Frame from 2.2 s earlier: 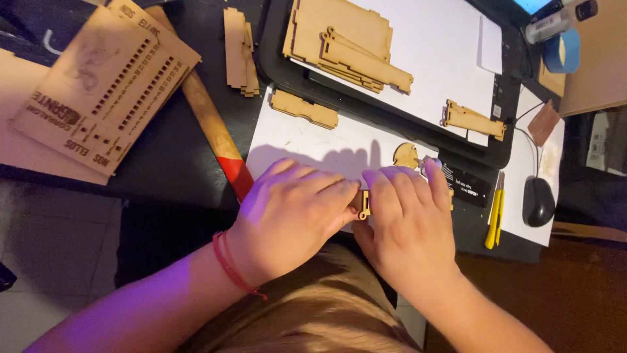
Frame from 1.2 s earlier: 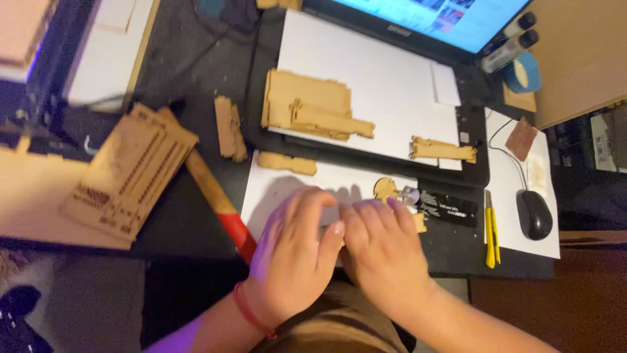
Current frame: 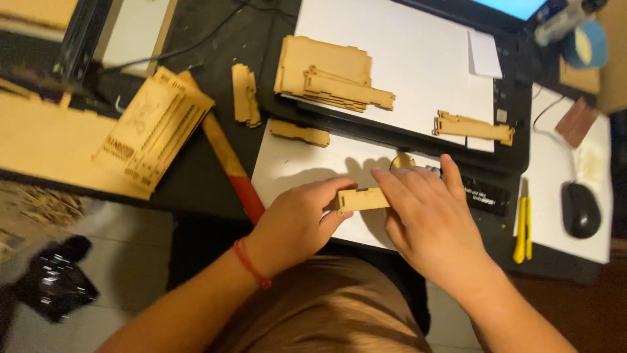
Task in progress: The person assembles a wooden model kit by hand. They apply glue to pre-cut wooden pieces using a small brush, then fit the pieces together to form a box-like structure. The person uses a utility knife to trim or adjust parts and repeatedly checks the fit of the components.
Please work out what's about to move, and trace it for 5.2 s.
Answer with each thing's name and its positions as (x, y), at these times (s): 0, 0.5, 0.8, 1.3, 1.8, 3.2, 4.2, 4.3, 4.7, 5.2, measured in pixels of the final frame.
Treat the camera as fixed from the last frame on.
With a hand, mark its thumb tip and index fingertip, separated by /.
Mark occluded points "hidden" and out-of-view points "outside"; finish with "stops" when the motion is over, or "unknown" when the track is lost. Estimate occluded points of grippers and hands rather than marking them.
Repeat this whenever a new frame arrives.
partly assembled wooden box: (367, 200) (356, 204) (353, 207) (381, 201) (359, 208) (402, 204) (429, 238) (430, 243) (426, 263) (427, 238)
left hand: (349, 214)/(354, 185) (345, 211)/(337, 205) (348, 209)/(341, 201) (352, 215)/(347, 205) (349, 216)/(349, 204) (394, 225)/(400, 176) (433, 268)/(445, 237) (433, 282)/(444, 236) (435, 278)/(435, 244) (437, 260)/(443, 228)
right hand: (395, 214)/(377, 172) (418, 144)/(408, 201) (381, 152)/(392, 204) (477, 149)/(475, 187) (404, 188)/(426, 212) (425, 220)/(427, 195) (456, 244)/(460, 200) (449, 239)/(458, 204) (453, 244)/(443, 213) (444, 240)/(446, 196)

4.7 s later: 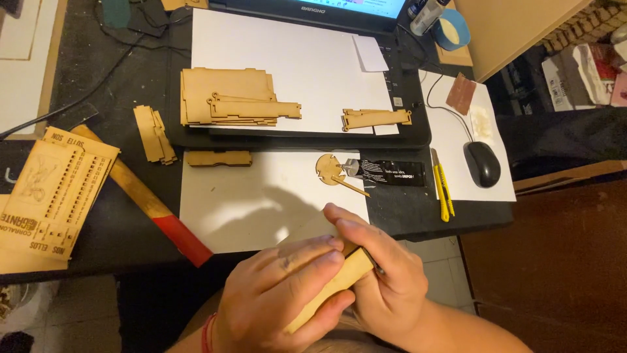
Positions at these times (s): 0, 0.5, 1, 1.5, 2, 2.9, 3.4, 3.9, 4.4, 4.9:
partly assembled wooden box: (333, 279) (328, 255) (343, 256) (341, 251) (335, 261) (347, 293) (352, 299) (356, 299) (358, 301) (368, 300)
yellow utility knife: (443, 187) (443, 187) (443, 187) (443, 187) (446, 190) (404, 232) (411, 236) (416, 243) (445, 226) (419, 240)
left hand: (346, 291)/(332, 261) (344, 273)/(337, 243) (359, 331)/(340, 206) (351, 324)/(329, 201) (355, 323)/(334, 208) outside/(329, 218) (379, 340)/(338, 222) (374, 327)/(343, 225) (387, 337)/(352, 226) (397, 348)/(356, 225)
right hand: (354, 253)/(340, 226) (343, 253)/(340, 208) (357, 220)/(333, 179) (402, 217)/(391, 154) (447, 210)/(453, 201) (438, 239)/(408, 216) (447, 226)/(411, 223) (449, 244)/(420, 222) (466, 219)/(451, 214) (437, 249)/(418, 220)

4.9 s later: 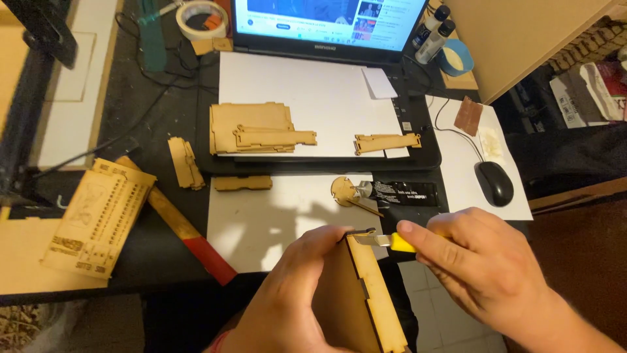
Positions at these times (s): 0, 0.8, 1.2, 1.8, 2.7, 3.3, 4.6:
partly assembled wooden box: (357, 297) (293, 268) (298, 241) (311, 249) (346, 218) (305, 226) (295, 223)
yellow utility knife: (404, 242) (429, 223) stops
left hand: (383, 342)/(346, 229) (253, 267)/(307, 201) (241, 217)/(303, 210) (268, 242)/(298, 190) (195, 249)/(203, 248) (243, 253)/(237, 255) (271, 199)/(257, 209)
right hand: (426, 253)/(405, 225) (438, 223)/(427, 211) (363, 236)/(335, 205) (339, 235)/(331, 194) (357, 197)/(342, 185) (306, 201)/(294, 197) (303, 198)/(294, 198)

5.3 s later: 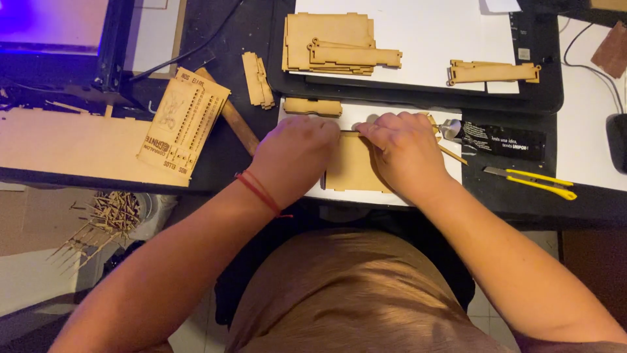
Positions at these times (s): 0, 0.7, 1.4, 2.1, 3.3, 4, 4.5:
partly assembled wooden box: (355, 163) (355, 164) (356, 164) (360, 177) (371, 168) (358, 147) (358, 147)
long wooden side strip with ring tab: (355, 56) (355, 56) (355, 56) (355, 56) (355, 56) (360, 66) (344, 180)
left hand: (322, 141)/(325, 145) (315, 179)/(317, 182) (317, 188)/(317, 190) (323, 193)/(329, 159) (313, 187)/(332, 171) (301, 190)/(310, 176) (349, 199)/(354, 210)
right hand: (367, 136)/(358, 136) (361, 138)/(360, 135) (359, 139)/(358, 135) (357, 152)/(345, 147) (504, 115)/(502, 87) (399, 79)/(398, 65) (390, 217)/(391, 216)

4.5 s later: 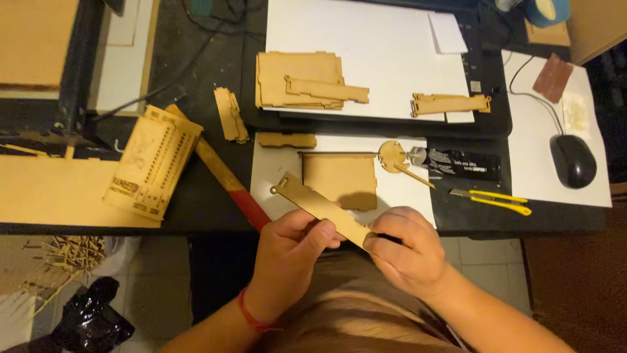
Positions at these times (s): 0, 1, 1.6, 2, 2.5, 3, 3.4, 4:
long wooden side strip with ring tab: (326, 213) (298, 221) (297, 223) (314, 224) (394, 194) (397, 183) (393, 185) (392, 186)
thin wooden glue stick: (415, 176) (415, 176) (415, 176) (401, 177) (401, 174) (405, 162) (400, 161) (401, 158)
left hand: (331, 227)/(336, 237) (306, 233)/(310, 232) (304, 237)/(310, 231) (319, 239)/(324, 239) (374, 207)/(374, 200) stops
right hand: (372, 243)/(372, 241) (434, 174)/(434, 156) (436, 178)/(435, 164) (407, 188)/(405, 183) (407, 182)/(408, 179) (409, 180)/(409, 175) (407, 179)/(406, 175) (412, 170)/(408, 177)

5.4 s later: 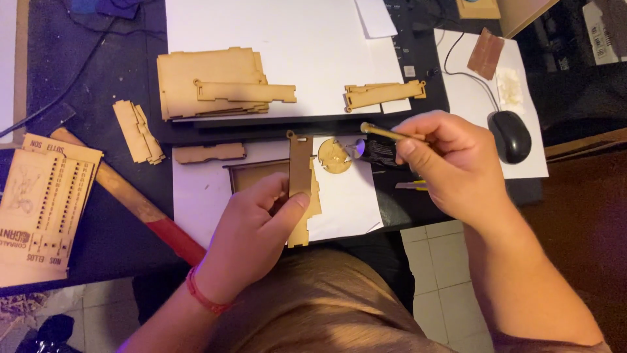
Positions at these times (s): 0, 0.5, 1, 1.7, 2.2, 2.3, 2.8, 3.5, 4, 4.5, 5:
long wooden side strip with ring tab: (299, 189) (296, 191) (298, 190) (299, 192) (300, 192) (302, 192) (300, 190) (302, 193) (308, 190) (318, 200) (320, 204)
thin wooden glue stick: (388, 134) (378, 126) (383, 117) (384, 128) (393, 116) (407, 102) (391, 101) (361, 135) (438, 88) (361, 158) (361, 154)
left hand: (302, 197)/(310, 203) (298, 198)/(304, 208) (301, 199)/(304, 209) (303, 203)/(311, 197) (303, 204)/(312, 196) (305, 204)/(314, 197) (304, 203)/(309, 204) (304, 206)/(312, 204) (312, 203)/(319, 201) (315, 205)/(299, 227) (316, 208)/(289, 230)
right hand: (400, 146)/(398, 138) (404, 125)/(395, 138) (406, 128)/(391, 138) (404, 115)/(394, 120) (415, 118)/(412, 116) (434, 110)/(430, 101) (414, 110)/(406, 103) (389, 141)/(375, 137) (470, 94)/(485, 87) (376, 160)/(376, 155) (375, 154)/(374, 151)

